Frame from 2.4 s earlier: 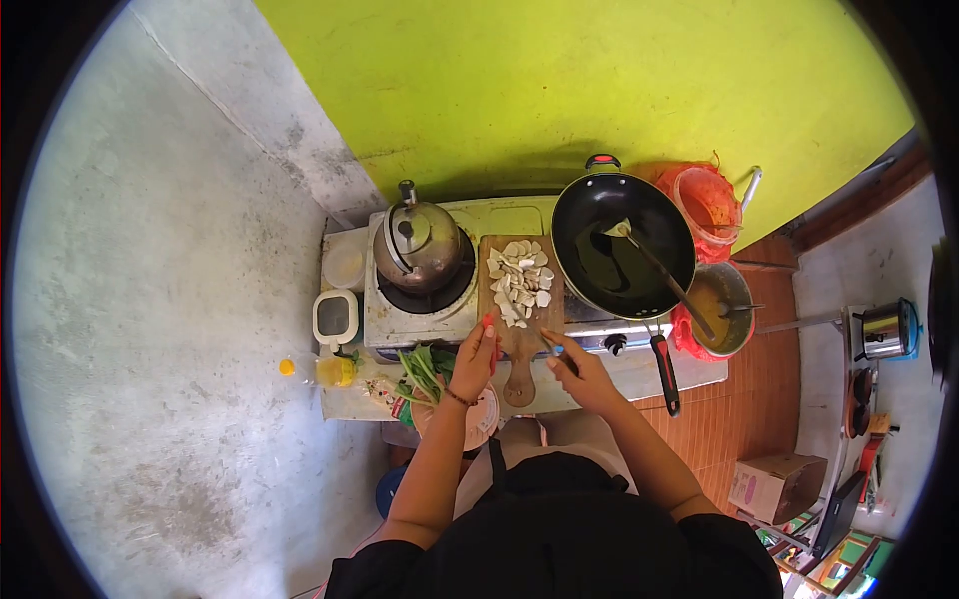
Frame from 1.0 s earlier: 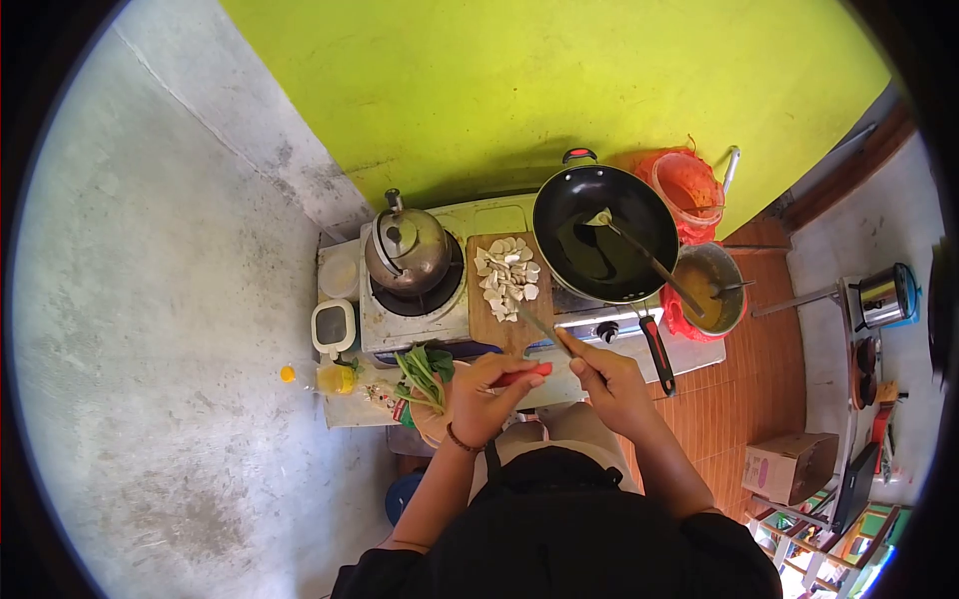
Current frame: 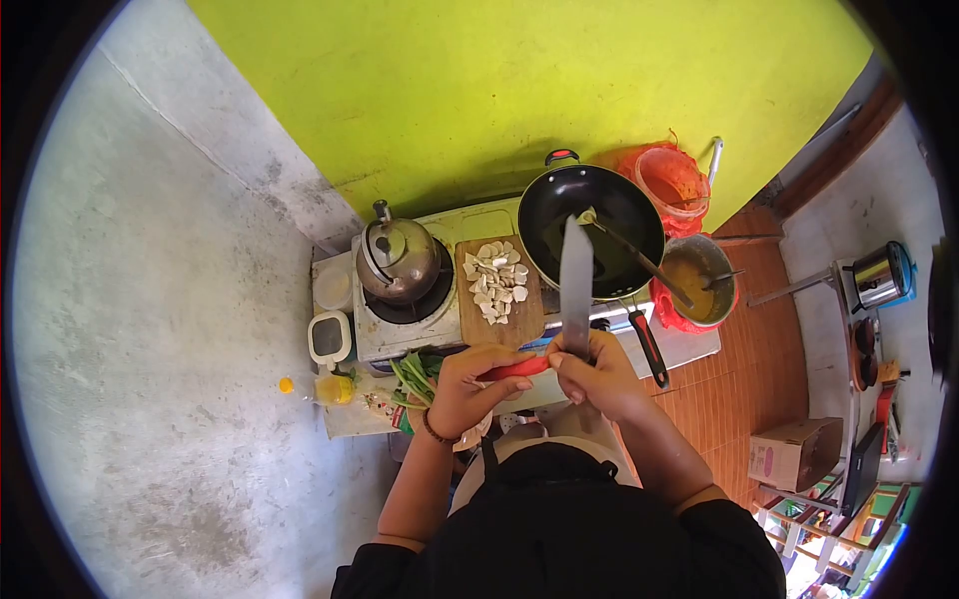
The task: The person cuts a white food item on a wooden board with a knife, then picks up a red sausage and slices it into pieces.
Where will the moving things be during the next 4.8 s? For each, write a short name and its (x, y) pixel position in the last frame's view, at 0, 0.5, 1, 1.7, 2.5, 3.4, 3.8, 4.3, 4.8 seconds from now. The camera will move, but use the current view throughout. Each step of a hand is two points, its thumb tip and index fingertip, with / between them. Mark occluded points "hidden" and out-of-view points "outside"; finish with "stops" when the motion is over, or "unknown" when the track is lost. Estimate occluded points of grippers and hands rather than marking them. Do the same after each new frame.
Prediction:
kitchen knife: (575, 307) (596, 294) (621, 304) (576, 303) (573, 254) (558, 255) (540, 258) (555, 247) (542, 243)
red sausage: (514, 368) (545, 370) (555, 301) (513, 294) (515, 311) (532, 301) (492, 293) (506, 298) (519, 305)
left hand: (525, 383)/(529, 357) (537, 360)/(556, 348) (555, 305)/(558, 292) (520, 305)/(512, 294) (530, 314)/(519, 306) (512, 297)/(519, 284) (491, 290)/(479, 273) (503, 295)/(504, 277) (525, 324)/(523, 292)
right hand: (553, 356)/(551, 363) (573, 322)/(571, 334) (649, 316)/(627, 285) (609, 317)/(585, 287) (549, 302)/(546, 300) (542, 291)/(543, 303) (534, 292)/(536, 295) (540, 274)/(539, 281) (529, 273)/(532, 277)

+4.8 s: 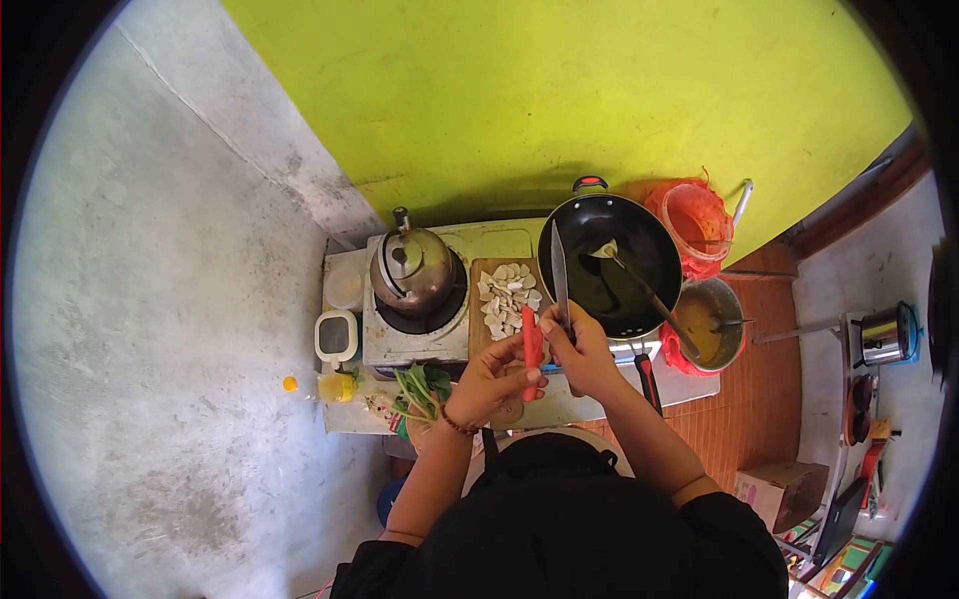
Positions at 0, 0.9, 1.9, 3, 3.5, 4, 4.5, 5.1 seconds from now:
kitchen knife: (562, 292) (627, 260) (560, 326) (544, 384) (599, 390) (696, 446) (638, 386) (512, 351)
red sausage: (530, 352) (538, 393) (508, 371) (519, 377) (572, 388) (675, 430) (603, 386) (491, 366)
red plastic sausage wrapper: hidden (575, 314) (534, 372) (545, 398) (576, 407) (664, 460) (649, 431) (629, 394)
left hand: (534, 372)/(536, 336) (522, 432)/(540, 384) (534, 385)/(516, 376) (525, 382)/(521, 369) (578, 393)/(577, 376) (681, 437)/(684, 417) (610, 389)/(604, 371) (495, 367)/(477, 347)
right hand: (544, 322)/(546, 325) (598, 274)/(594, 279) (544, 361)/(548, 362) (553, 396)/(556, 381) (603, 405)/(609, 389) (699, 468)/(701, 465) (646, 414)/(656, 393) (528, 380)/(529, 366)

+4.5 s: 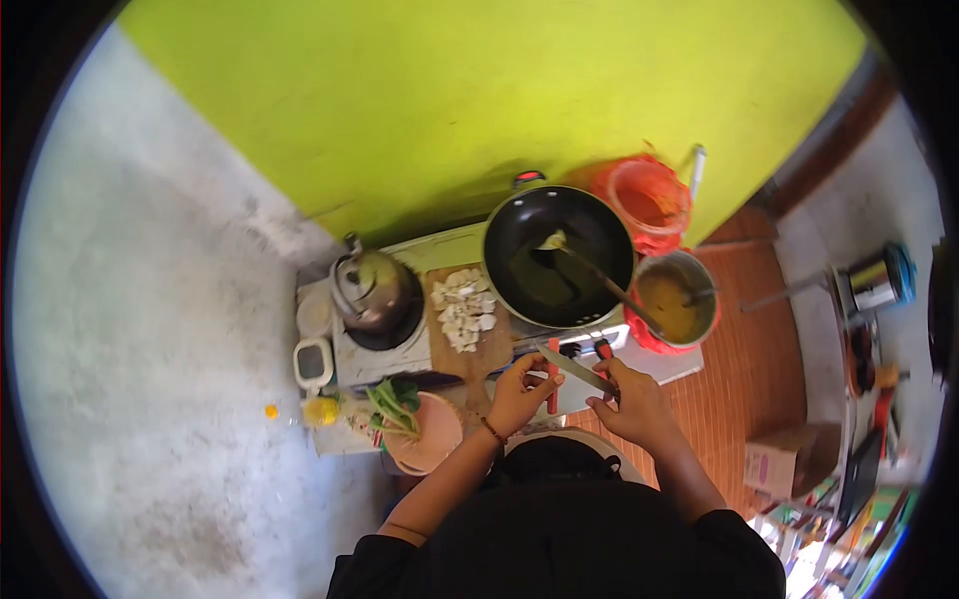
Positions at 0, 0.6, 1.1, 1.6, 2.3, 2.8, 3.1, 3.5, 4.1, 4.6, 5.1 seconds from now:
kitchen knife: (583, 373) (466, 354) (459, 349) (460, 354) (455, 352) (462, 344) (460, 348) (459, 349) (458, 346) (459, 352) (458, 354)
red sausage: (553, 377) (452, 372) (452, 354) (447, 351) (446, 354) (450, 354) stops
red plastic sausage wrapper: (626, 417) (600, 383) stops
left hand: (559, 379)/(553, 362) (455, 373)/(437, 355) (452, 358)/(441, 337) (449, 354)/(438, 337) (448, 356)/(441, 337) (448, 352)/(440, 335) (452, 349)/(446, 334) stops
right hand: (595, 400)/(603, 377) (486, 381)/(485, 367) (489, 379)/(467, 350) (487, 385)/(469, 356) (483, 383)/(461, 353) (486, 375)/(467, 344) (481, 374)/(465, 345) (481, 377)/(463, 348) (479, 375)/(466, 344) (484, 379)/(469, 351) (482, 382)/(466, 354)

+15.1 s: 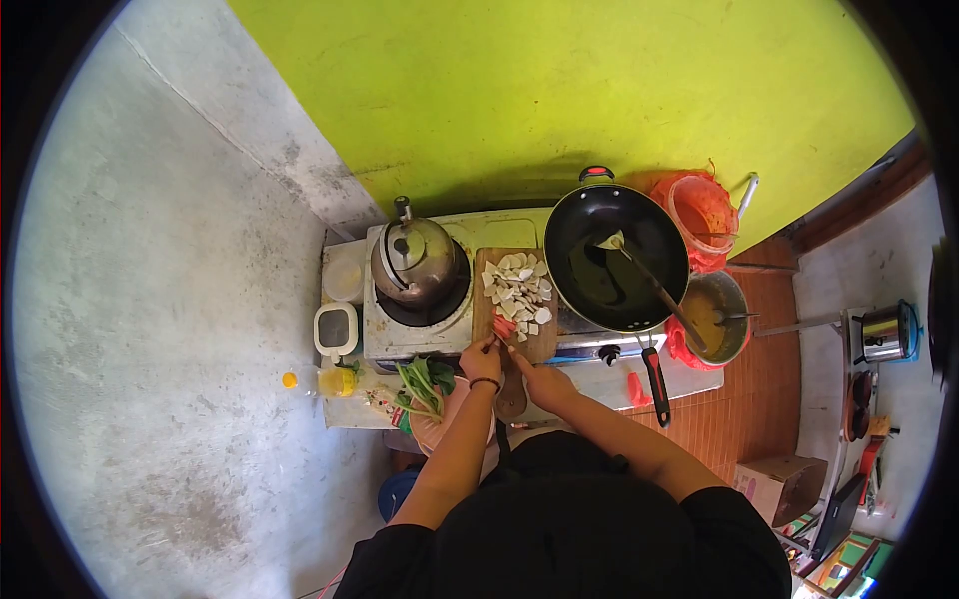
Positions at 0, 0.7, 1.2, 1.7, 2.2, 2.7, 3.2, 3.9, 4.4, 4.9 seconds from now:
kitchen knife: (508, 349) (510, 351) (506, 349) (514, 343) (521, 340) (562, 329) (555, 334) (513, 353) (509, 355) (511, 347)
left hand: (497, 340)/(489, 336) (496, 342)/(490, 339) (495, 343)/(490, 340) (495, 335)/(490, 329) (506, 334)/(501, 327) (540, 324)/(540, 311) (518, 317)/(512, 311) (493, 347)/(486, 343) (494, 351)/(487, 344) (494, 343)/(489, 335)
right hand: (533, 381)/(513, 349) (532, 381)/(517, 349) (529, 384)/(511, 348) (532, 373)/(516, 340) (539, 372)/(528, 341) (568, 364)/(567, 328) (562, 367)/(558, 331) (538, 386)/(519, 353) (535, 389)/(516, 356) (533, 380)/(517, 349)

